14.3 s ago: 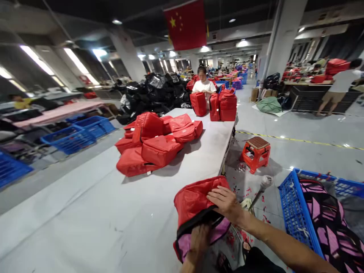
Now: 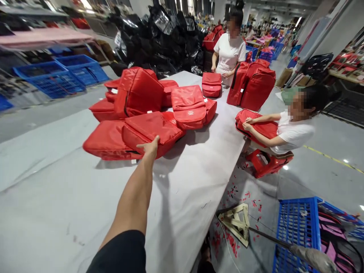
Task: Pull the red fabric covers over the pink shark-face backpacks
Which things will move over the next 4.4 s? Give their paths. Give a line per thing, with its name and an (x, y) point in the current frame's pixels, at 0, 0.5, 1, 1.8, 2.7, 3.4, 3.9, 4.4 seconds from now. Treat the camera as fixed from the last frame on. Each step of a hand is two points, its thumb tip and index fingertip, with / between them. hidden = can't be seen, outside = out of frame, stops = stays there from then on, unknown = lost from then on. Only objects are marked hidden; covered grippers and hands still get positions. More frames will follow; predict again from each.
pink shark-face backpack with red lining: hidden (159, 160) outside outside outside (187, 266) outside outside

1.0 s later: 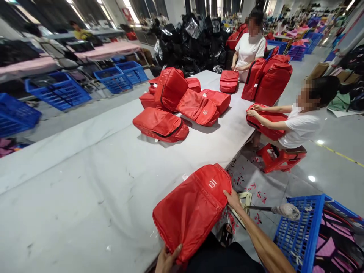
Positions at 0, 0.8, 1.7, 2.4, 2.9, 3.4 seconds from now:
pink shark-face backpack with red lining: (192, 209) (182, 194) (185, 185) (190, 182) (190, 191) (207, 214)
left hand: (183, 245)/(175, 240) (182, 200)/(181, 195) (178, 194)/(178, 189) (180, 196)/(179, 192) (167, 211)/(168, 201) (184, 226)/(184, 214)
right hand: (222, 187)/(223, 189) (203, 196)/(203, 183) (192, 185)/(201, 188) (211, 200)/(209, 198) (228, 187)/(228, 189) (238, 207)/(244, 190)

